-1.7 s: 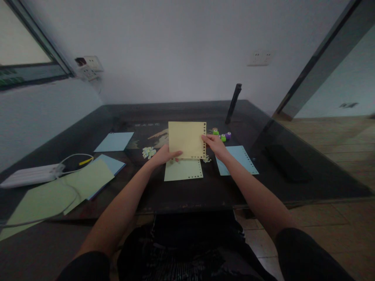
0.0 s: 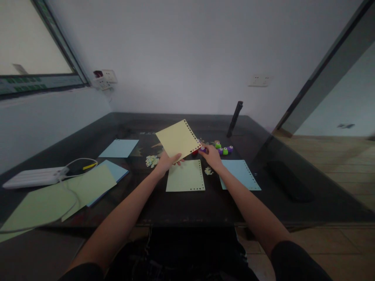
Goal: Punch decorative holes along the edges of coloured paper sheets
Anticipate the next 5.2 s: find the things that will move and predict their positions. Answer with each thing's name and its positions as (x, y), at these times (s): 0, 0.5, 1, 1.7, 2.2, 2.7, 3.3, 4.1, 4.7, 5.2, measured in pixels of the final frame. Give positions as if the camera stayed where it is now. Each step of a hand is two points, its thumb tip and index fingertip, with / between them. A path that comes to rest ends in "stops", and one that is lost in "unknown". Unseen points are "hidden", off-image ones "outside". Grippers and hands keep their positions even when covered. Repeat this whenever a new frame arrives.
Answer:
yellow paper sheet: (179, 140) (187, 140) (192, 142) (194, 143) (197, 145) stops
purple craft punch: (203, 150) (213, 158) stops
left hand: (183, 154)/(182, 154) (196, 154)/(196, 153) (199, 160)/(199, 160) (200, 161)/(201, 164) (202, 164)/(201, 168) stops
right hand: (199, 152)/(201, 148) (211, 159)/(210, 154) (211, 161)/(210, 156) (210, 162)/(210, 157) (209, 163)/(211, 161) stops

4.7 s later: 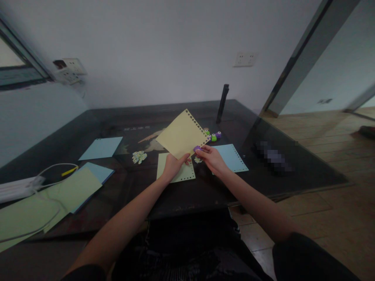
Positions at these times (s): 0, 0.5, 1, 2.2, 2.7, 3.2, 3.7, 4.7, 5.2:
yellow paper sheet: (183, 135) (184, 135) (183, 135) (182, 135) (177, 133) (176, 133) (177, 133) (178, 134) (180, 135)
purple craft punch: (197, 149) (197, 149) (198, 148) (198, 147) (200, 148) (205, 145) (202, 150) (204, 145) (229, 123)
right hand: (196, 151)/(198, 150) (196, 151)/(198, 150) (196, 150)/(198, 149) (197, 150)/(198, 147) (197, 149)/(197, 145) (208, 138)/(201, 146) (202, 145)/(202, 153) (200, 147)/(200, 142) (224, 125)/(224, 123)

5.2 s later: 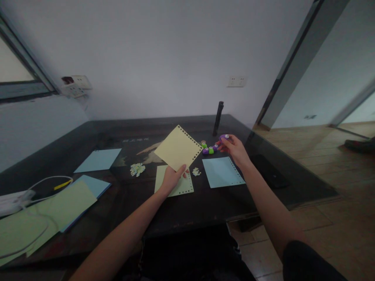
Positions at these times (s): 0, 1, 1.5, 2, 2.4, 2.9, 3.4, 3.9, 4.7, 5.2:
yellow paper sheet: (179, 148) (182, 150) (183, 151) (184, 153) (191, 157) (194, 159) (207, 155) (225, 169) (223, 172) (223, 172)
purple craft punch: (224, 138) (212, 151) stops
left hand: (186, 165)/(187, 173) (186, 167)/(187, 176) (187, 168)/(188, 176) (189, 169)/(189, 176) (191, 173)/(190, 177) (180, 160)/(180, 161) (191, 153)/(185, 152) (208, 167)/(205, 165) (207, 170)/(206, 168) (207, 170)/(207, 168)
right hand: (221, 140)/(220, 138) (211, 153)/(211, 150) (212, 152)/(213, 149) (211, 147)/(211, 146) (205, 154)/(204, 152) (206, 157)/(207, 156) (218, 153)/(219, 150) (235, 165)/(239, 162) (233, 168)/(235, 167) (233, 169)/(234, 167)

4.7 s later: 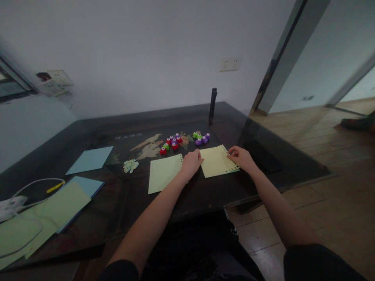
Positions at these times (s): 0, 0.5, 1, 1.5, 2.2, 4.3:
yellow paper sheet: (217, 161) (217, 161) (210, 164) stops
light green paper sheet: (165, 173) (165, 173) (165, 173) (165, 173) (163, 175) (164, 149)
left hand: (202, 160)/(200, 159) (202, 160)/(201, 159) (201, 155)/(200, 157) (155, 160)/(157, 159) (163, 168)/(162, 158) unknown
right hand: (228, 157)/(229, 155) (228, 157)/(228, 155) (228, 154)/(227, 154) (182, 153)/(181, 153) (176, 164)/(175, 156) (180, 155)/(181, 154)

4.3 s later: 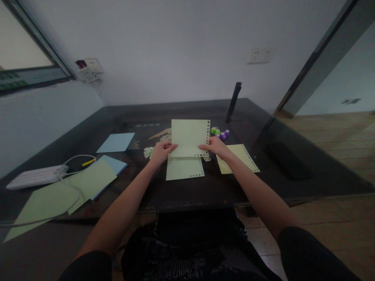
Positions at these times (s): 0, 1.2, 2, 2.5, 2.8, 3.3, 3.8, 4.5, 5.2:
light green paper sheet: (190, 138) (222, 123) (222, 124) (214, 124) (211, 130) (208, 129) stops
red craft punch: hidden (178, 143) (198, 146) (202, 148) stops
right hand: (199, 148)/(199, 147) (220, 138)/(221, 136) (217, 140)/(219, 136) (214, 141)/(215, 138) (213, 142)/(214, 140) (211, 144)/(211, 142) stops

